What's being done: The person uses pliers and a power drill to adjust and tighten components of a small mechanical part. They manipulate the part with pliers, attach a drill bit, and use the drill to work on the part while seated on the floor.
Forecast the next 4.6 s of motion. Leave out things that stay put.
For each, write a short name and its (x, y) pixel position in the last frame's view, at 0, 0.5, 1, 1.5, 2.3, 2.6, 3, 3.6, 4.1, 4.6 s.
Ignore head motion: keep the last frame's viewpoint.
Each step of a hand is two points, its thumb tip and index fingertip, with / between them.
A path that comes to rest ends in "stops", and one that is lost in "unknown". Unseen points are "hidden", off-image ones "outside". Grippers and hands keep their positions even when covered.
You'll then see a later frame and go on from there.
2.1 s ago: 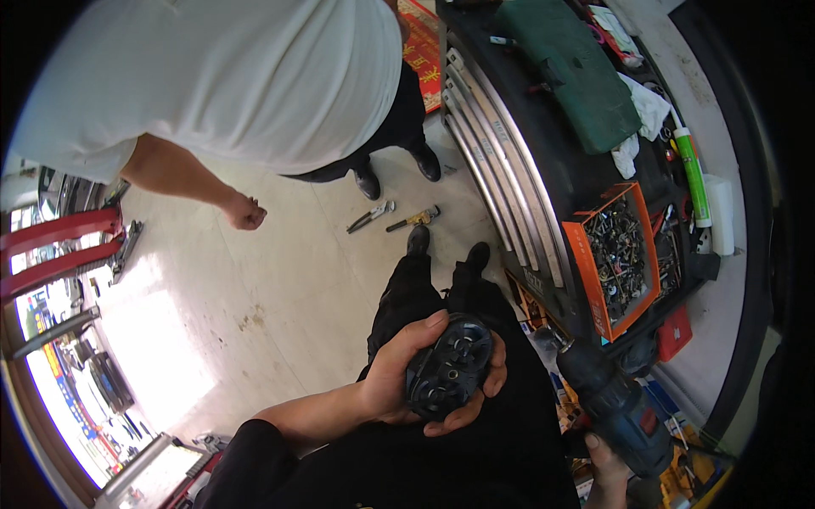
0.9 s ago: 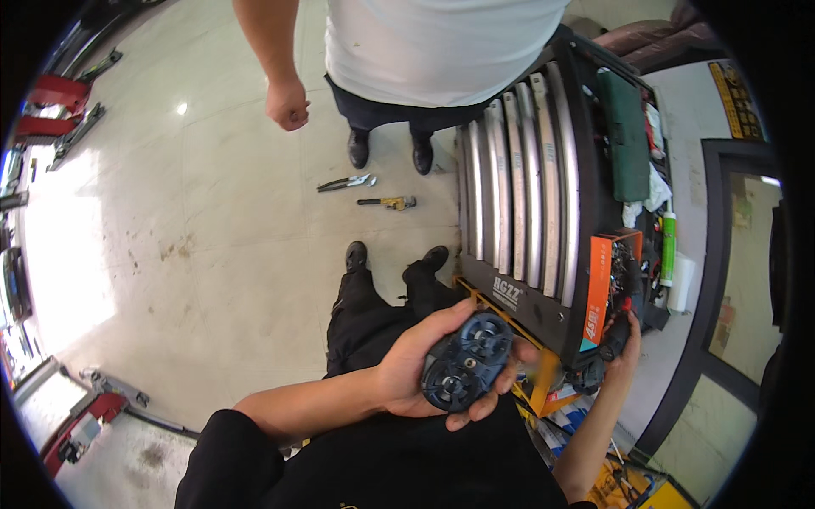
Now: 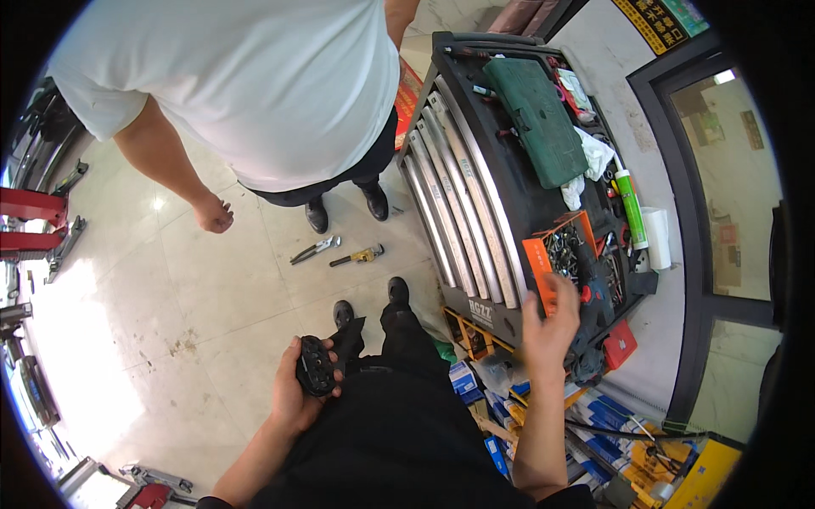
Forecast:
black oval plastic part: (315, 366) (317, 359) (331, 323) (252, 301) (237, 324) (214, 371) (211, 429) (187, 437) (188, 440) (215, 451)
tool cart drawer with silver handle: (489, 191) (471, 181) (469, 195) (451, 202) (430, 199) stops
small green-handled screwdriver: hidden hidden hidden (480, 248) (471, 251) (442, 241) (162, 452) (150, 463) (162, 470) (198, 462)
left hand: (290, 337)/(327, 345) (288, 335)/(316, 332) (318, 294)/(337, 294) (227, 269)/(268, 277) (200, 281)/(278, 278) (180, 338)/(228, 325) (188, 400)/(215, 399) (164, 430)/(198, 406) (166, 443)/(203, 413) (187, 434)/(235, 432)
right hand: (535, 296)/(551, 274) (485, 231)/(479, 223) (457, 246)/(452, 230) (418, 267)/(429, 251) (467, 245)/(475, 244) (468, 230)/(463, 230) (199, 448)/(191, 427) (193, 468)/(171, 455) (200, 471)/(187, 458) (227, 458)/(227, 462)

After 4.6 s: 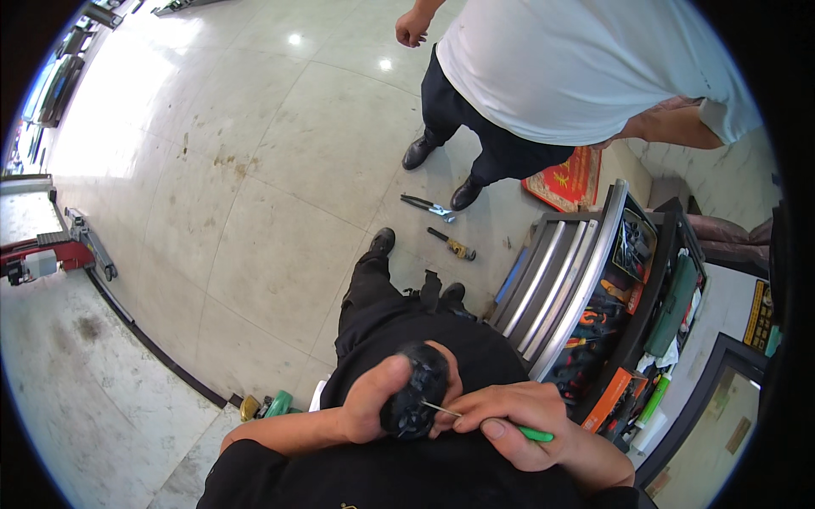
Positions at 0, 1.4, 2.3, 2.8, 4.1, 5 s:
black oval plastic part: (415, 391) (436, 392) (448, 379) (460, 378) (469, 377) (465, 364)
small green-handled screwdriver: (507, 428) (530, 456) (544, 433) (563, 397) (563, 410) (548, 408)
left hand: (397, 352)/(453, 379) (424, 354)/(473, 383) (439, 342)/(478, 372) (460, 333)/(485, 381) (472, 334)/(494, 377) (458, 304)/(500, 355)
right hand: (488, 420)/(466, 421) (500, 448)/(488, 438) (504, 427)/(496, 421) (536, 393)/(511, 407) (540, 401)/(518, 414) (524, 428)/(522, 398)

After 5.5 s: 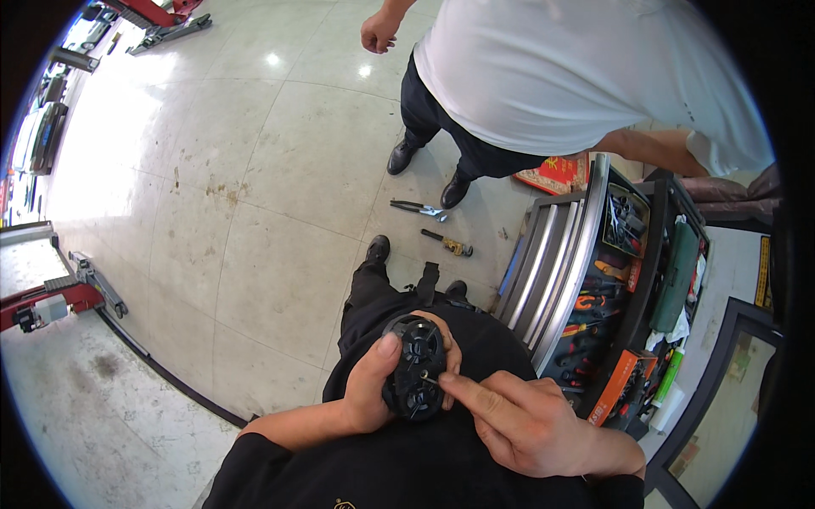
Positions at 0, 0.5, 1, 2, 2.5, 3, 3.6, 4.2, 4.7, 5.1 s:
black oval plastic part: (415, 368) (397, 350) (416, 368) (433, 401) (414, 361) (434, 384) (442, 374) (423, 344) (439, 373) (436, 385)
small green-handled screwdriver: (436, 383) (422, 363) (430, 379) (431, 372) (431, 369) (447, 390) (456, 376) (442, 357) (446, 382) (439, 369)
left hand: (387, 331)/(446, 344) (363, 369)/(413, 304) (381, 348)/(445, 342) (459, 349)/(469, 406) (384, 325)/(443, 333) (442, 327)/(472, 389) (436, 316)/(478, 368) (398, 327)/(449, 316) (435, 323)/(471, 376) (457, 337)/(486, 382)
right hand: (485, 414)/(451, 378) (452, 410)/(437, 354) (477, 409)/(443, 372) (509, 413)/(478, 390) (488, 389)/(457, 369) (500, 401)/(468, 379) (507, 392)/(475, 369) (477, 399)/(453, 352) (499, 406)/(465, 374) (504, 400)/(475, 375)

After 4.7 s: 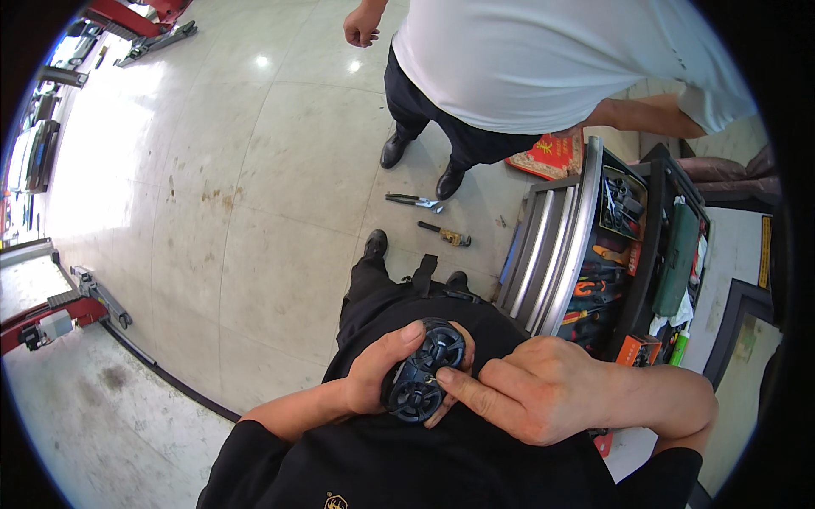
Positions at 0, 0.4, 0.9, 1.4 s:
black oval plastic part: (425, 370) (425, 382) (415, 335) (366, 332)
small green-handled screwdriver: (434, 379) (425, 366) (413, 348) (400, 330)
left hand: (418, 319)/(460, 372) (444, 333)/(478, 377) (439, 357)/(419, 286) (401, 390)/(345, 298)
right hand: (490, 403)/(452, 371) (495, 396)/(464, 372) (489, 374)/(479, 347) (444, 378)/(420, 328)

